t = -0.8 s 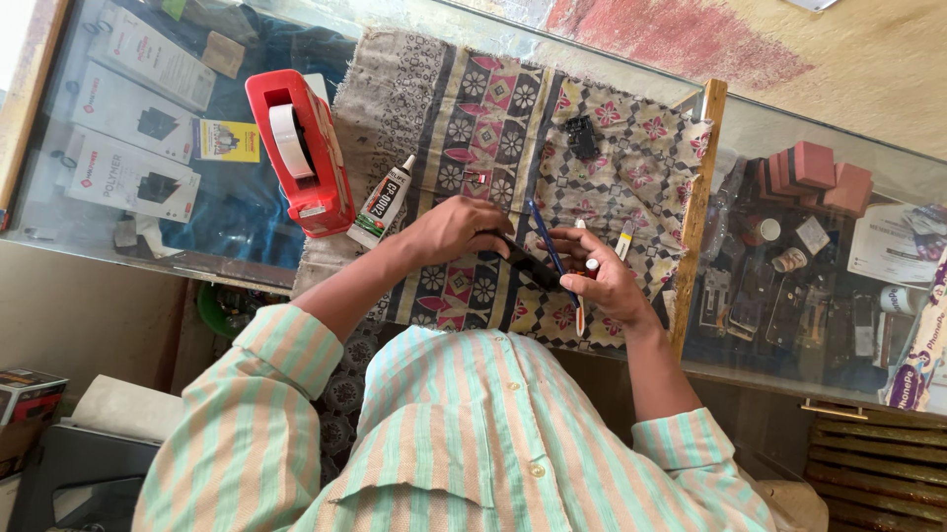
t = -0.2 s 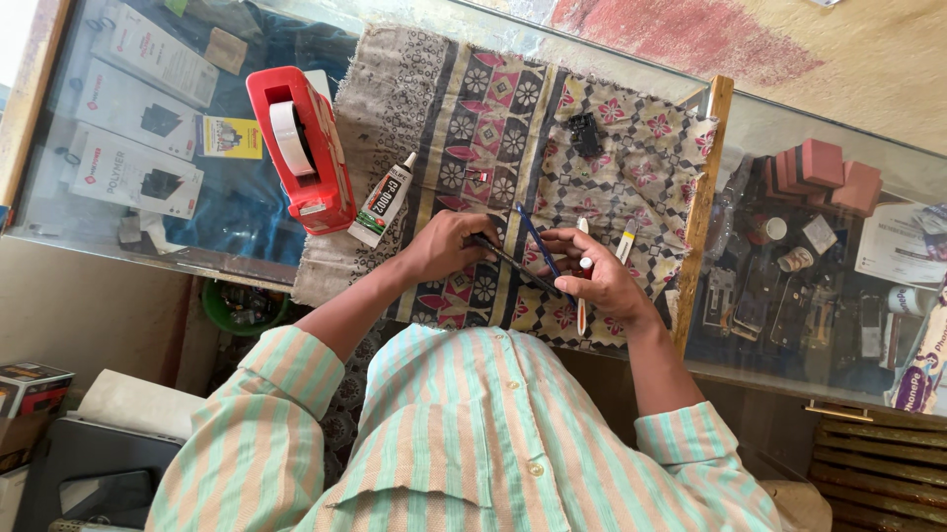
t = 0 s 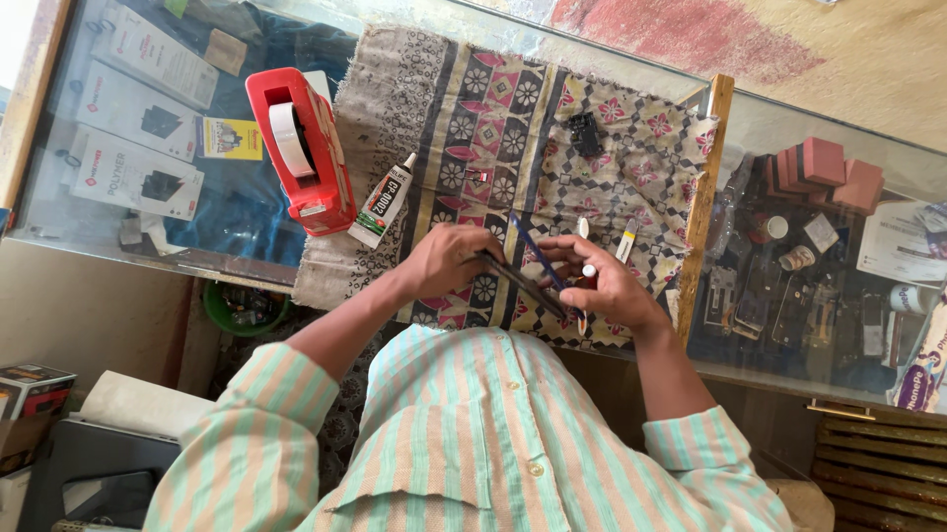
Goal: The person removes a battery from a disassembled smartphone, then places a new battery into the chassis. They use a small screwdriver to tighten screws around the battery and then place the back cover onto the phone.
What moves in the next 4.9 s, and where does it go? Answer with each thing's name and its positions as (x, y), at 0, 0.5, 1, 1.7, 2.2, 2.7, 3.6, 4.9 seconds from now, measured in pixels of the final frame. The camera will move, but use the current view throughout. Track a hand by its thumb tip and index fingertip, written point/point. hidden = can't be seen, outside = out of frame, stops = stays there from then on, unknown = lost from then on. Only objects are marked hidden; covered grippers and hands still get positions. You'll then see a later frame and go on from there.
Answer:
blue phone back cover: (540, 256) (529, 366) (533, 367) (538, 357) (535, 360) (535, 360) (515, 359) (500, 357)
black smartphone chassis: (522, 284) (526, 403) (520, 401) (525, 399) (527, 401) (533, 403) (520, 405) (509, 403)
small red screwdriver with white cap: (587, 276) (595, 369) (600, 372) (603, 364) (602, 366) (598, 363) hidden hidden
left hand: (492, 266)/(498, 256) (475, 389)/(497, 370) (469, 388)/(500, 366) (476, 389)/(507, 372) (486, 398)/(509, 377) (473, 395)/(513, 390) (480, 400)/(510, 391) (494, 411)/(510, 394)
right hand: (562, 298)/(540, 245) (568, 416)/(524, 340) (579, 415)/(531, 337) (577, 405)/(538, 334) (580, 409)/(535, 350) (579, 401)/(534, 347) (556, 395)/(524, 378) (544, 397)/(537, 381)

